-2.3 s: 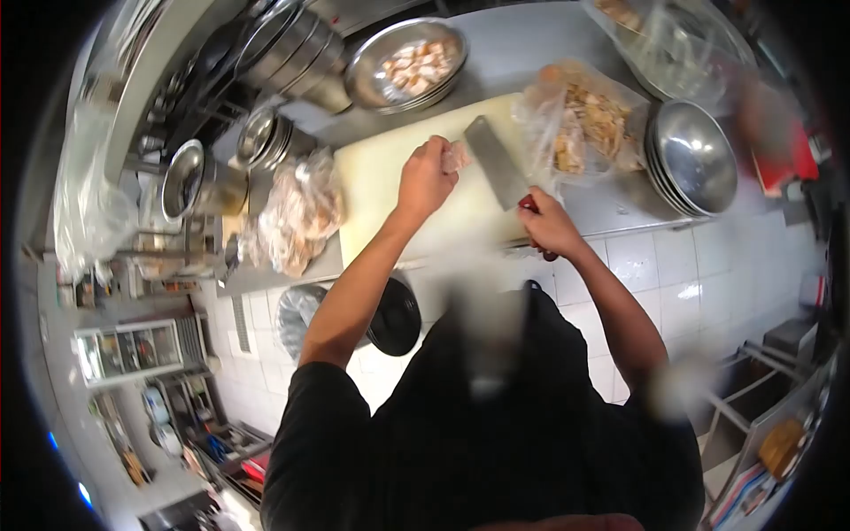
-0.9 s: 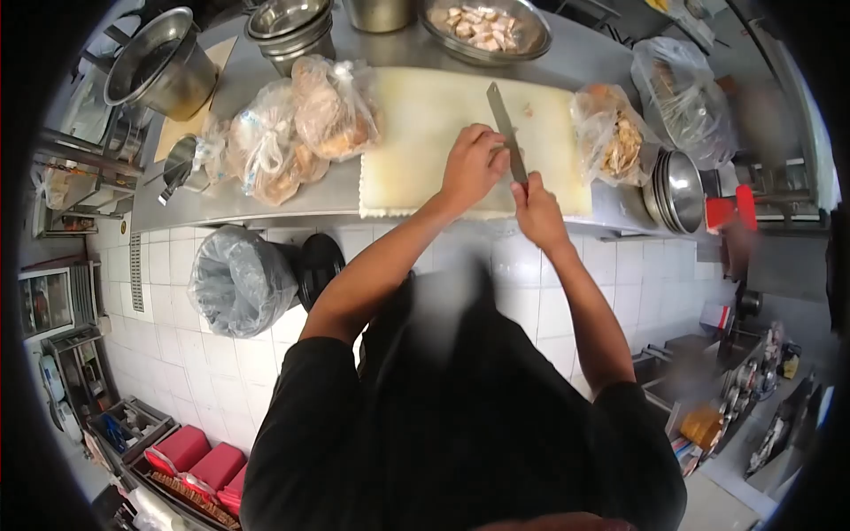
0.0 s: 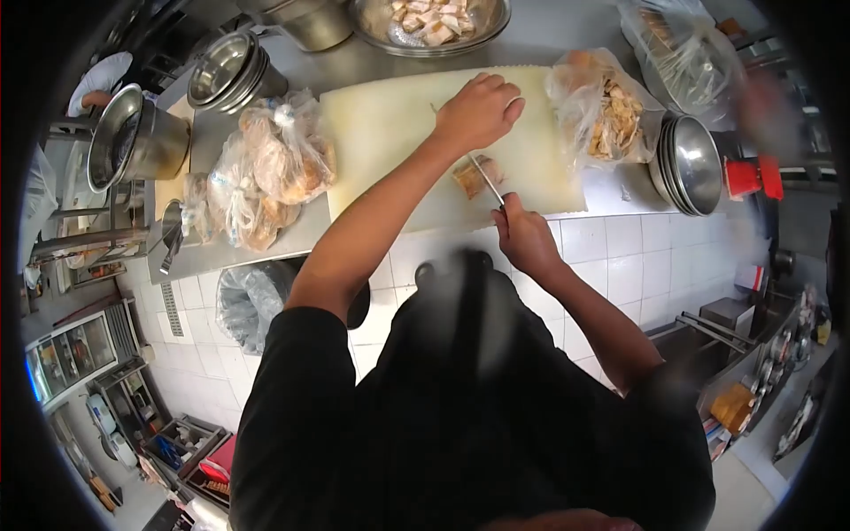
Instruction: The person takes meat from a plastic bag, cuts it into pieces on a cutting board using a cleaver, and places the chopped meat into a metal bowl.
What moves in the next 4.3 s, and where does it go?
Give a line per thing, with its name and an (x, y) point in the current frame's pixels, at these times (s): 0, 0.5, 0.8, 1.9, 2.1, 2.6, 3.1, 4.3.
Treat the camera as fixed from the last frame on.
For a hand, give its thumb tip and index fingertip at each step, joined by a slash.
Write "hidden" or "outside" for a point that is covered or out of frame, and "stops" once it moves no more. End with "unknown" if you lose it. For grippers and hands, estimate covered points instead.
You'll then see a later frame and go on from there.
cleaver with red handle: (483, 175) (482, 172) (473, 158) (608, 93) (513, 151) (482, 182) (463, 166) (478, 181)
left hand: (519, 102)/(512, 98) (516, 93)/(513, 83) (474, 166)/(466, 154) (414, 200)/(406, 191) (398, 209)/(389, 200) (501, 121)/(494, 102) (485, 99)/(486, 87) (498, 108)/(512, 83)
right hand: (496, 212)/(507, 206) (497, 208)/(510, 201) (498, 214)/(510, 208) (557, 183)/(560, 169) (498, 195)/(510, 191) (490, 209)/(503, 204) (488, 206)/(497, 193) (490, 217)/(501, 215)

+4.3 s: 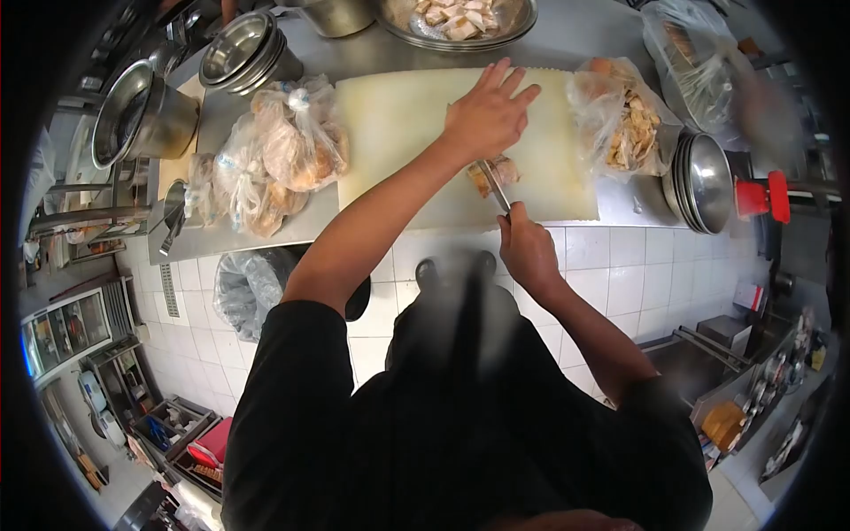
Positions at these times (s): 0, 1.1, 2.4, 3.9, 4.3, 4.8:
cleaver with red handle: (493, 183) (731, 217) (483, 159) (717, 140) (506, 152) (505, 153)
left hand: (521, 111)/(536, 86) (406, 210)/(404, 199) (450, 205)/(443, 191) (406, 170)/(402, 158) (502, 182)/(499, 164) (500, 182)/(498, 168)
right hand: (502, 221)/(514, 219) (620, 231)/(594, 235) (503, 214)/(516, 208) (601, 189)/(613, 180) (524, 201)/(537, 199) (525, 206)/(536, 202)

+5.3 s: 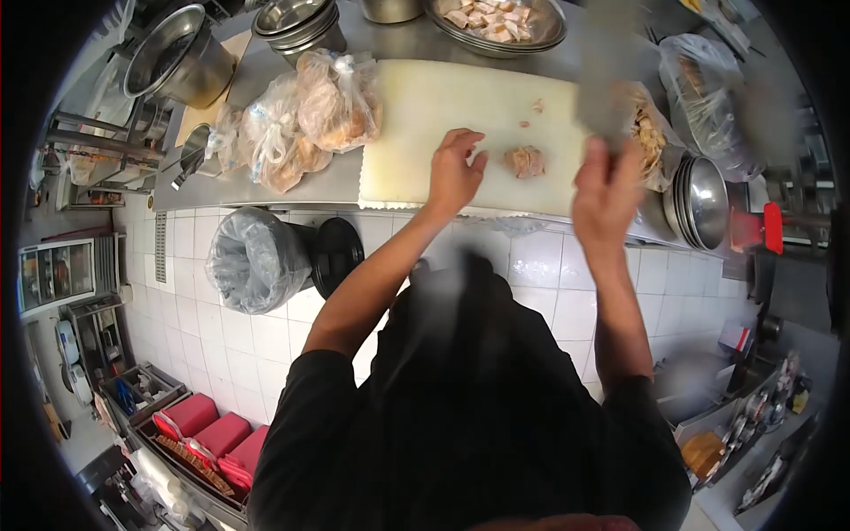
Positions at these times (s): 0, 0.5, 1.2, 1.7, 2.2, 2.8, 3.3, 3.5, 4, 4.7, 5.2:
cleaver with red handle: (608, 73) (528, 143) (679, 83) (528, 142) (551, 204) (648, 79) (513, 149) (528, 141) (589, 151) stops
small cut piece of meat: hidden hidden hidden hidden hidden (507, 163) (503, 164) (501, 161) (502, 123) (487, 24) hidden
left hand: (481, 158)/(480, 140) (519, 169)/(519, 153) (494, 168)/(490, 159) (524, 172)/(522, 156) (510, 173)/(511, 158) (458, 178)/(456, 167) (505, 179)/(506, 161) (498, 173)/(498, 150) (514, 135)/(505, 119) (499, 27)/(483, 21) (503, 28)/(493, 29)
right hand: (597, 140)/(602, 148) (537, 188)/(550, 188) (638, 125)/(632, 120) (546, 183)/(553, 177) (567, 250)/(574, 242) (591, 131)/(597, 125) (524, 184)/(528, 173) (540, 177)/(543, 181) (581, 186)/(582, 187) stops

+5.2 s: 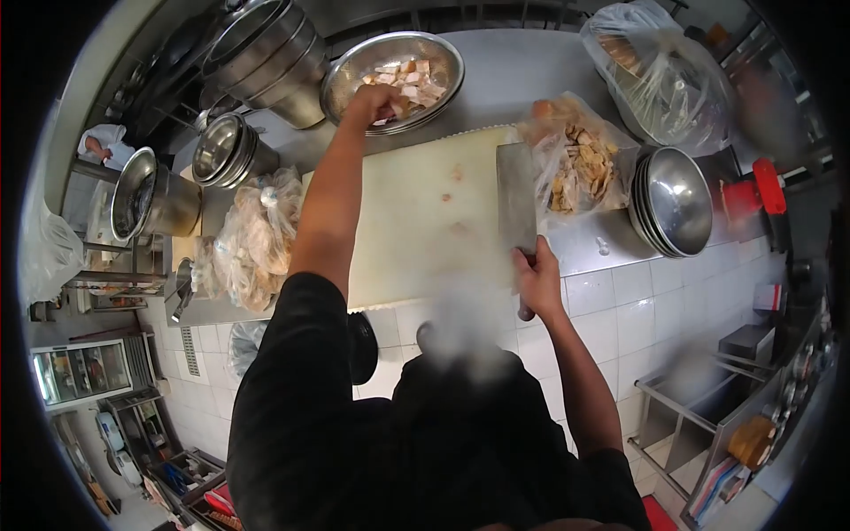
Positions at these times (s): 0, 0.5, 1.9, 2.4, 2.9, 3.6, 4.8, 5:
cleaver with red handle: (517, 203) (519, 206) (428, 156) (439, 222) (527, 203) (516, 196) (522, 210) (507, 197)
meat chunk with yellow skin: hidden hidden hidden hidden hidden hidden (590, 124) (534, 129)
left hand: (404, 97)/(397, 99) (447, 111)/(440, 105) (384, 280)/(378, 265) (441, 272)/(433, 248) (492, 255)/(486, 230) (403, 63)/(382, 58) (595, 123)/(597, 111) (538, 132)/(536, 110)
right hand: (515, 250)/(520, 248) (517, 249)/(519, 249) (438, 235)/(449, 218) (462, 257)/(469, 242) (526, 244)/(526, 243) (520, 245)/(524, 236) (530, 255)/(534, 244) (513, 248)/(517, 239)

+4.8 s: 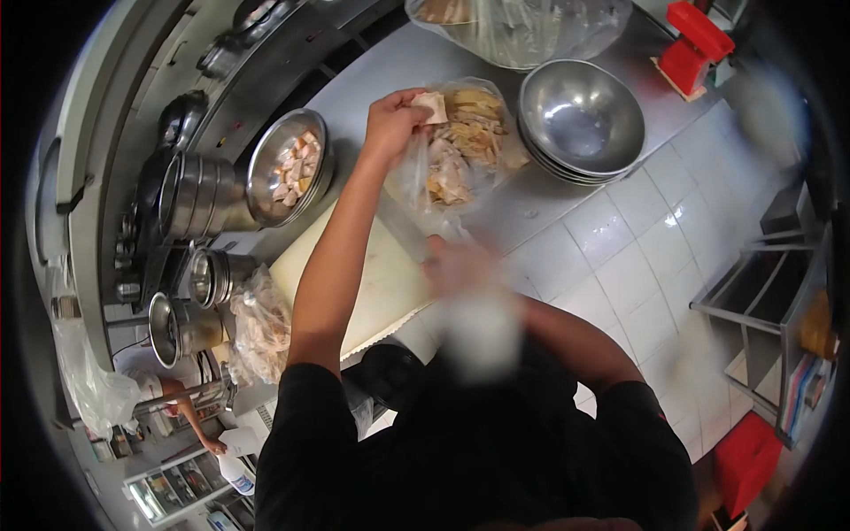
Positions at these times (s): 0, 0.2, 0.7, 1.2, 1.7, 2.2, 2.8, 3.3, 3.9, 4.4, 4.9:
cleaver with red handle: (405, 228) (403, 217) (404, 224) (359, 259) (349, 274) (352, 252) (387, 217) (389, 212) (381, 204) (380, 205) (398, 226)
meat chunk with yellow skin: (429, 109) (365, 160) (374, 273) (378, 282) (378, 282) (382, 285) (379, 260) hidden hidden hidden hidden
left hand: (425, 108)/(428, 92) (362, 164)/(358, 143) (377, 288)/(366, 266) (363, 306)/(345, 291) (360, 314)/(344, 302) (387, 295)/(378, 280) (398, 262)/(389, 256) (256, 162)/(249, 169) (461, 197)/(457, 157) (478, 144)/(459, 137) (431, 136)/(427, 129)
right hand: (431, 263)/(436, 250) (430, 259)/(434, 247) (427, 259)/(427, 250) (389, 292)/(386, 274) (378, 301)/(381, 291) (379, 276)/(388, 272) (408, 247)/(416, 250) (412, 249)/(422, 251) (416, 252)/(425, 248) stops

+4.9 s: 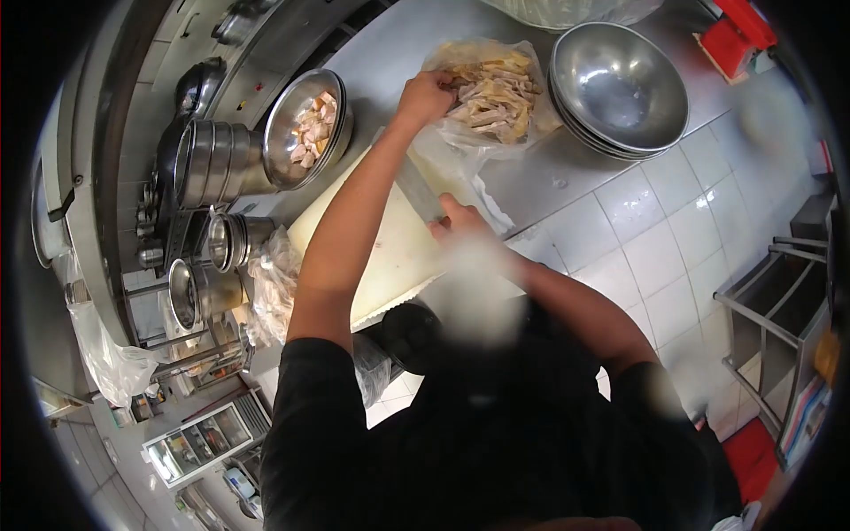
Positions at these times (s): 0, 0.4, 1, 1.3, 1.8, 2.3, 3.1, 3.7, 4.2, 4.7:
cleaver with red handle: (418, 190) (401, 164) (402, 168) (419, 188) (415, 183) (380, 212) (372, 231) (389, 245) (393, 238) (394, 239)
pale oblong meat chunk: hidden hidden hidden (445, 83) (362, 209) (401, 242) (386, 255) (402, 244) stops
left hand: (456, 95)/(451, 88) (465, 121)/(461, 101) (462, 117)/(462, 99) (455, 95)/(449, 86) (366, 218)/(351, 203) (408, 263)/(390, 244) (397, 266)/(373, 253) (341, 226)/(338, 215) (373, 182)/(380, 166) (374, 180)/(376, 155)
right hand: (436, 222)/(443, 215) (434, 225)/(442, 210) (436, 226)/(444, 214) (436, 225)/(444, 214) (437, 217)/(441, 208) (408, 247)/(416, 234) (401, 260)/(408, 253) (405, 263)/(411, 254) (419, 268)/(416, 256) (418, 270)/(417, 257)

